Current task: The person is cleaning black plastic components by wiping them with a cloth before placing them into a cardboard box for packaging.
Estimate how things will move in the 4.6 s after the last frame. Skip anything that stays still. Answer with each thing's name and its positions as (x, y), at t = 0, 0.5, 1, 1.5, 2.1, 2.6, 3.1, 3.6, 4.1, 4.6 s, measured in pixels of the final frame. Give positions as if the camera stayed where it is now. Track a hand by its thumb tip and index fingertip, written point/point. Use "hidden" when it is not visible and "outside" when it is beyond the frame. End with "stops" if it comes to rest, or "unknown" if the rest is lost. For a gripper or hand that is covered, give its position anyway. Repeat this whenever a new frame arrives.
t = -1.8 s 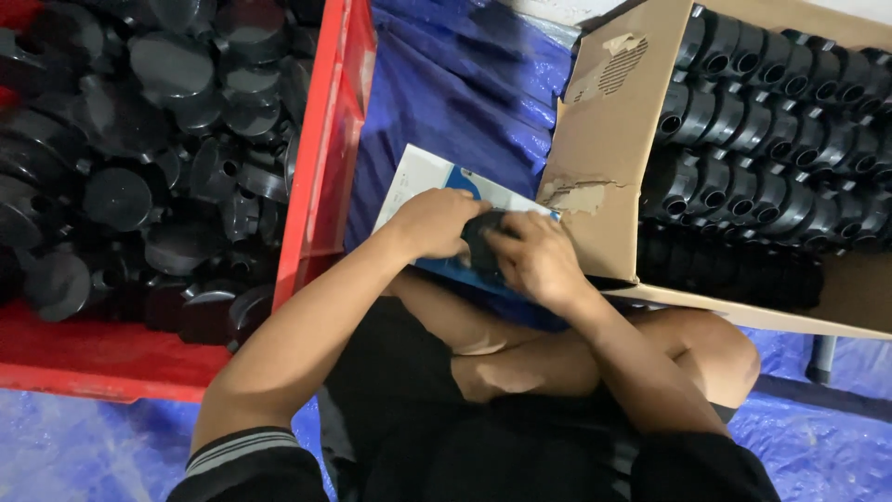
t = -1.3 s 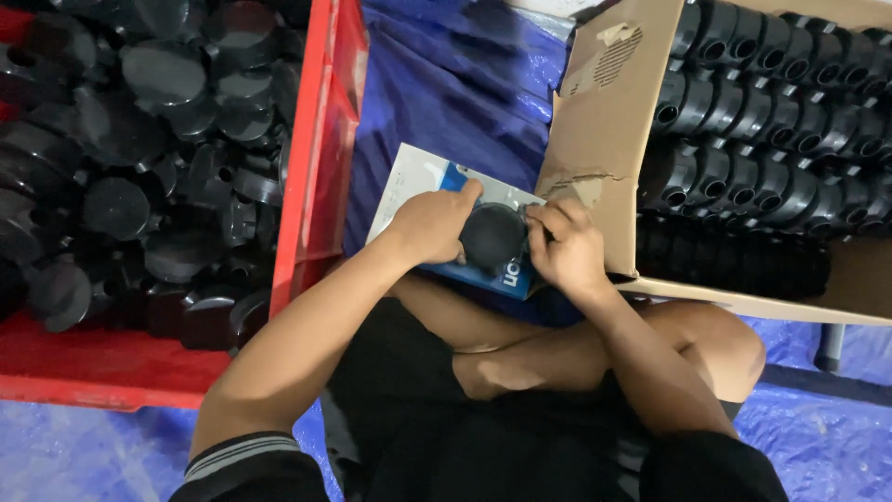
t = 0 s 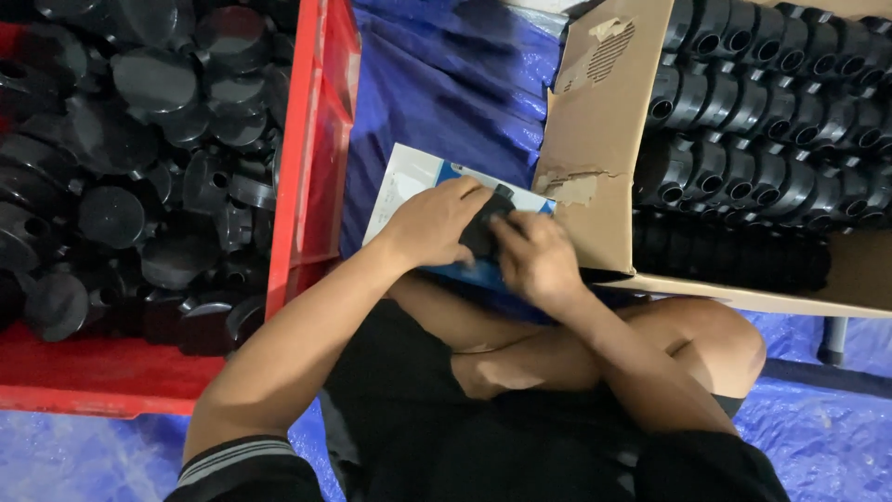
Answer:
small blue-gray cloth: (507, 227) (504, 221) (495, 217) (497, 219) (503, 209) (497, 227) (513, 230) (494, 259) (514, 215) (517, 252)
left hand: (469, 260)/(488, 195) (493, 208)/(501, 201) (450, 179)/(462, 182) (482, 198)/(484, 206) (468, 257)/(488, 198) (457, 245)/(485, 196) (464, 259)/(487, 202) (457, 249)/(498, 208) (474, 261)/(488, 199) (468, 260)/(486, 198)
right hand: (505, 243)/(494, 222) (504, 238)/(502, 220) (505, 234)/(503, 222) (504, 234)/(500, 222) (511, 226)/(511, 209) (475, 271)/(459, 236) (519, 238)/(504, 239) (491, 285)/(473, 270) (514, 270)/(495, 208) (508, 256)/(534, 254)

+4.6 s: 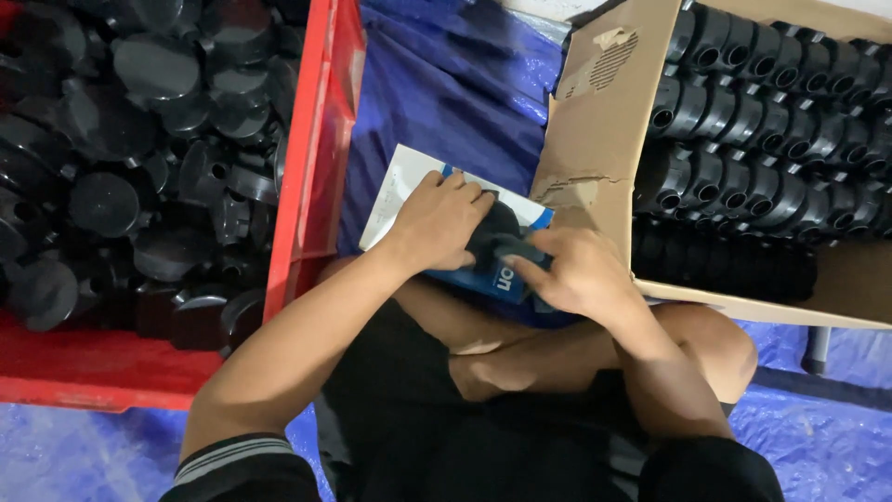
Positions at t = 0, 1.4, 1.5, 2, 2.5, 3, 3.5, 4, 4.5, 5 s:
small blue-gray cloth: (520, 254) (503, 217) (513, 207) (506, 220) (505, 236) (522, 211) (515, 226) (511, 226) (504, 226) (516, 219)
right hand: (511, 257)/(536, 256) (492, 236)/(511, 204) (499, 226)/(533, 171) (495, 230)/(511, 211) (496, 276)/(489, 230) (502, 228)/(511, 194) (501, 240)/(513, 201) (493, 243)/(495, 223) (498, 246)/(493, 226) (506, 233)/(504, 216)

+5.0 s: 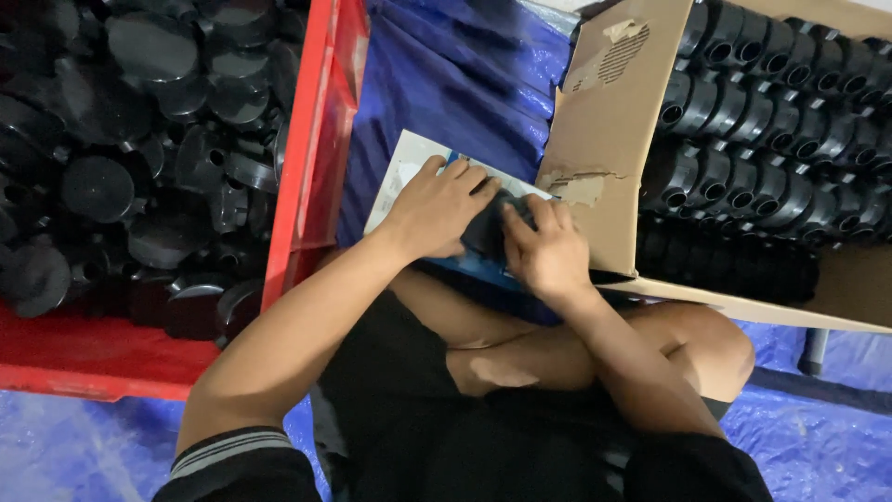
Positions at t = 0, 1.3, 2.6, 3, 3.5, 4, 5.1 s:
round black plastic component: (485, 227) (486, 233) (490, 231) (487, 226) (490, 229) (490, 226) (503, 220)
small blue-gray cloth: (519, 213) (519, 214) (523, 214) (505, 236) (513, 229) (508, 236) (541, 218)
left hand: (460, 248)/(495, 186) (467, 259)/(498, 194) (476, 259)/(487, 194) (471, 255)/(485, 194) (472, 258)/(487, 192) (476, 255)/(486, 196) (511, 249)/(498, 204)
right hand: (508, 228)/(506, 210) (512, 234)/(505, 213) (516, 232)/(509, 210) (500, 264)/(490, 240) (506, 251)/(497, 229) (504, 258)/(493, 236) (533, 231)/(529, 209)

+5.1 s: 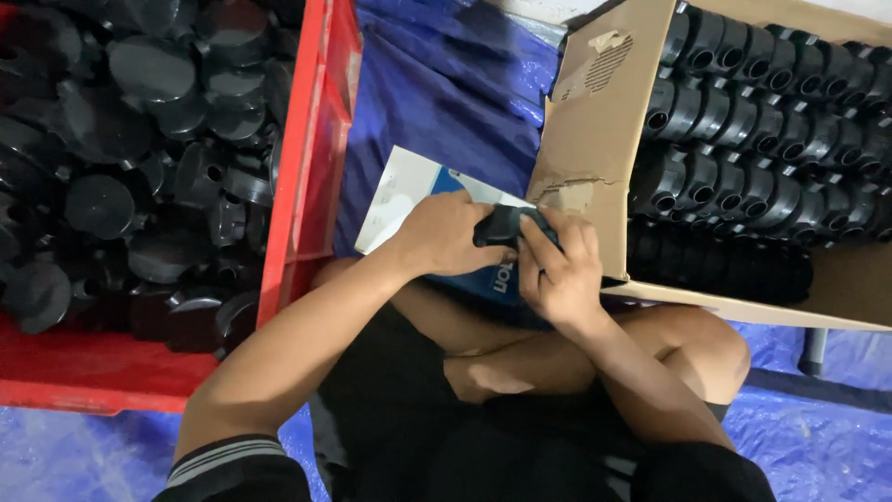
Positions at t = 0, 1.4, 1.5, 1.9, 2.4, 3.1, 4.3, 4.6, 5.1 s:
small blue-gray cloth: (532, 224) (526, 226) (527, 226) (510, 241) (515, 233) (515, 225) (526, 222) (520, 233) (512, 220)
left hand: (505, 256)/(491, 212) (486, 246)/(497, 207) (488, 240)/(498, 204) (483, 236)/(494, 216) (488, 240)/(494, 216) (483, 242)/(503, 201) (497, 240)/(496, 197) (494, 239)/(499, 192) (486, 242)/(509, 202)
right hand: (525, 238)/(520, 216) (509, 248)/(508, 221) (524, 229)/(524, 202) (499, 267)/(486, 241) (505, 256)/(493, 224) (510, 251)/(496, 218) (516, 242)/(513, 215) (513, 248)/(505, 225) (517, 249)/(506, 224)

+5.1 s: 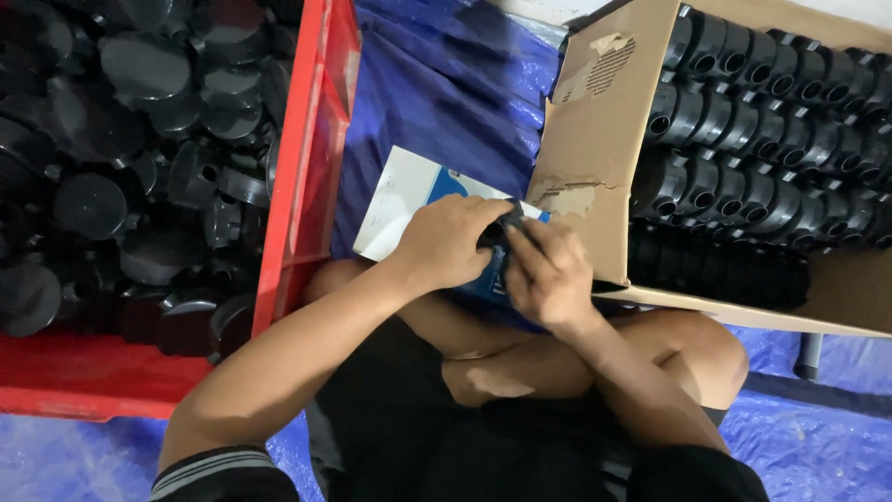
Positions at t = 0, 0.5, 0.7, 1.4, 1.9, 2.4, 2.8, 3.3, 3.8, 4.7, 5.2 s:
round black plastic component: (498, 227) (496, 237) (495, 233) (500, 236) (503, 238) (496, 242) (496, 248) (498, 245) (503, 242) (500, 242) (495, 243)
small blue-gray cloth: (514, 224) (525, 232) (521, 234) (523, 265) (533, 254) (514, 254) (521, 254) (513, 250) (516, 253) (519, 241) (516, 243)
left hand: (487, 246)/(511, 206) (485, 257)/(506, 200) (488, 253)/(500, 201) (493, 261)/(496, 216) (494, 269)/(502, 215) (487, 267)/(496, 222) (476, 266)/(496, 227) (478, 243)/(490, 232) (476, 244)/(490, 233) (468, 248)/(482, 236) (485, 267)/(476, 236)
right hand: (519, 254)/(509, 228) (522, 251)/(510, 228) (519, 259)/(511, 234) (513, 258)/(513, 238) (520, 237)/(518, 228) (508, 262)/(505, 260) (513, 252)/(512, 250) (506, 261)/(505, 256) (504, 265)/(502, 258) (514, 251)/(512, 236) (516, 245)/(514, 232)

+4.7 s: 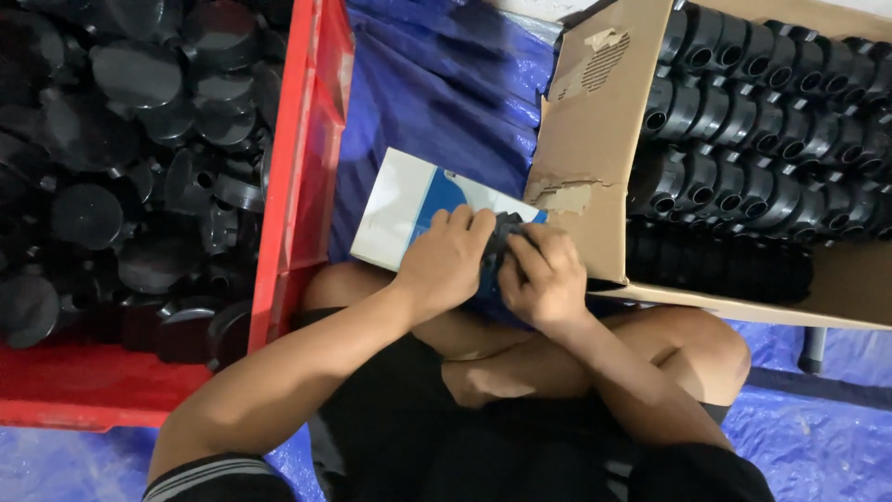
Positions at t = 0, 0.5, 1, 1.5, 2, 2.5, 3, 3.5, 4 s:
left hand: (464, 249)/(478, 237) (481, 267)/(472, 237) (473, 264)/(472, 236) (472, 262)/(473, 236) (469, 260)/(473, 240) (462, 270)/(472, 246) (465, 264)/(474, 246) (468, 267)/(473, 243) (458, 261)/(471, 241)
right hand: (511, 251)/(508, 236) (513, 245)/(510, 232) (502, 267)/(505, 240) (502, 268)/(505, 241) (494, 269)/(496, 242) (491, 280)/(488, 242) (495, 279)/(492, 239) (505, 285)/(501, 259) (497, 276)/(498, 241)

